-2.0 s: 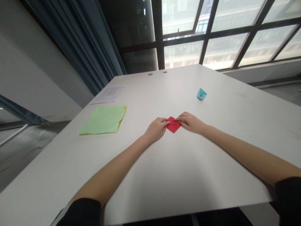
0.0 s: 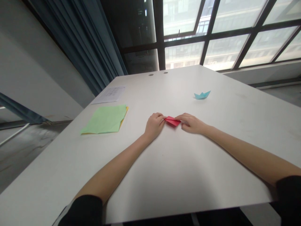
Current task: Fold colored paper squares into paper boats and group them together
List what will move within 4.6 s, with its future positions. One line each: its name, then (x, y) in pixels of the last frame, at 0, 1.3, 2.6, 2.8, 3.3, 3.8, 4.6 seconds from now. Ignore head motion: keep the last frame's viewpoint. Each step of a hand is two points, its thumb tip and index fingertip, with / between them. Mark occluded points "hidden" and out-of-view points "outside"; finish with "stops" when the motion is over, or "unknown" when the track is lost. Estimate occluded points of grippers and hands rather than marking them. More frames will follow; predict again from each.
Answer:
left hand: (165, 121)/(167, 119) (169, 129)/(172, 126) (176, 129)/(169, 125) (176, 128)/(167, 124) (172, 126)/(169, 126) (176, 123)/(171, 123) (170, 120)/(171, 118)
right hand: (183, 124)/(174, 121) (181, 128)/(176, 126) (177, 126)/(180, 126) (177, 126)/(178, 124) (177, 125)/(177, 122) (174, 127)/(175, 124) (179, 121)/(175, 116)

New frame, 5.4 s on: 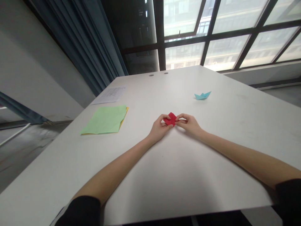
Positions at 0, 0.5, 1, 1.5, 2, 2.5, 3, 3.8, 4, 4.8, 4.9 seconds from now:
red origami paper boat: (171, 120) (174, 124) (173, 126) (173, 128) (175, 128) (174, 122) (174, 117) (172, 125) (173, 124) (175, 123) (175, 123)
left hand: (173, 126)/(170, 120) (173, 129)/(173, 124) (171, 123)/(171, 122) (170, 123)/(171, 123) (167, 124)/(169, 124) (165, 121)/(166, 119) (172, 122)/(168, 115) (173, 125)/(166, 118) (173, 124)/(168, 119) stops
right hand: (175, 123)/(176, 121) (176, 120)/(175, 120) (175, 123)/(172, 121) (178, 123)/(174, 122) (177, 125)/(175, 125) (179, 119)/(177, 119) (177, 117)/(176, 117) (174, 120)/(173, 117) (175, 118)/(174, 117) (177, 116)/(176, 119) (177, 116)/(176, 119)

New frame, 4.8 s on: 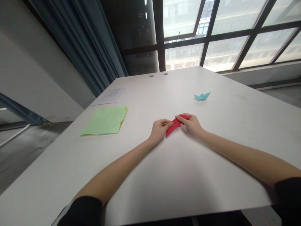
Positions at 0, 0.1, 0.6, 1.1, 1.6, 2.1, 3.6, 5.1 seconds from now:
red origami paper boat: (176, 124) (176, 124) (176, 124) (172, 121) (170, 115) (172, 113) (177, 127) (188, 113)
left hand: (173, 123)/(173, 124) (173, 123)/(173, 125) (173, 123)/(172, 125) (169, 120)/(166, 124) (168, 118)/(166, 119) (165, 117)/(163, 115) (172, 126)/(173, 124) (165, 125)/(162, 119)
right hand: (177, 117)/(177, 119) (178, 116)/(176, 119) (179, 116)/(178, 117) (187, 109)/(181, 116) (173, 125)/(174, 125) (177, 122)/(177, 123) (178, 130)/(176, 124) (192, 109)/(190, 111)

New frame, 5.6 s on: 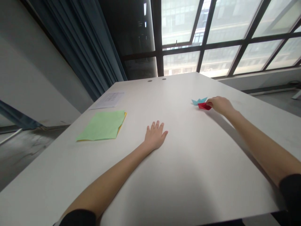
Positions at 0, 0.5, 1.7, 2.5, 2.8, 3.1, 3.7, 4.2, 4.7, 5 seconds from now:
light green paper square: (103, 126) (103, 126) (103, 126) (103, 126) (103, 126) (103, 126) (100, 126) (99, 125) (134, 112) (167, 124)
right hand: (209, 103)/(208, 105) (208, 104)/(207, 106) (179, 139)/(172, 122) unknown

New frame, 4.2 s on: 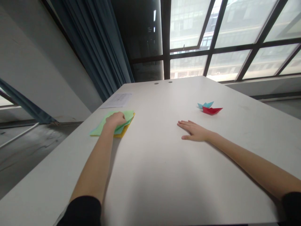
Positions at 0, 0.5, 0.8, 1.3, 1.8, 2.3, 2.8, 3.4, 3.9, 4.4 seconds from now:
light green paper square: (113, 122) (145, 113) (174, 125) (177, 128) (176, 127) (177, 126) (177, 129) stops
left hand: (126, 123)/(125, 121) (152, 114)/(151, 114) (176, 138)/(177, 139) (173, 131)/(171, 132) (163, 127)/(159, 119) (159, 126)/(159, 123) (157, 125)/(160, 124) (159, 126)/(161, 127) (175, 134)/(175, 125) (175, 135)/(171, 123)

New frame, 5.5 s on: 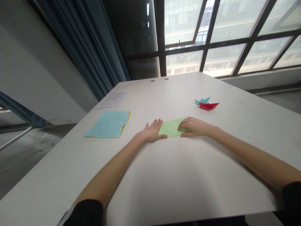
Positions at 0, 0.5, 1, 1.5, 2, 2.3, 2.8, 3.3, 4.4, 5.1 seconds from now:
left hand: (168, 137)/(163, 121) (162, 125)/(161, 120) unknown
right hand: (182, 137)/(178, 132) (181, 132)/(179, 132) (184, 115)/(183, 120) (192, 119)/(196, 123) (188, 121)/(188, 114) (188, 122)/(187, 114) (189, 120)/(187, 117) (192, 120)/(187, 122) (178, 133)/(174, 122) (184, 141)/(175, 122)

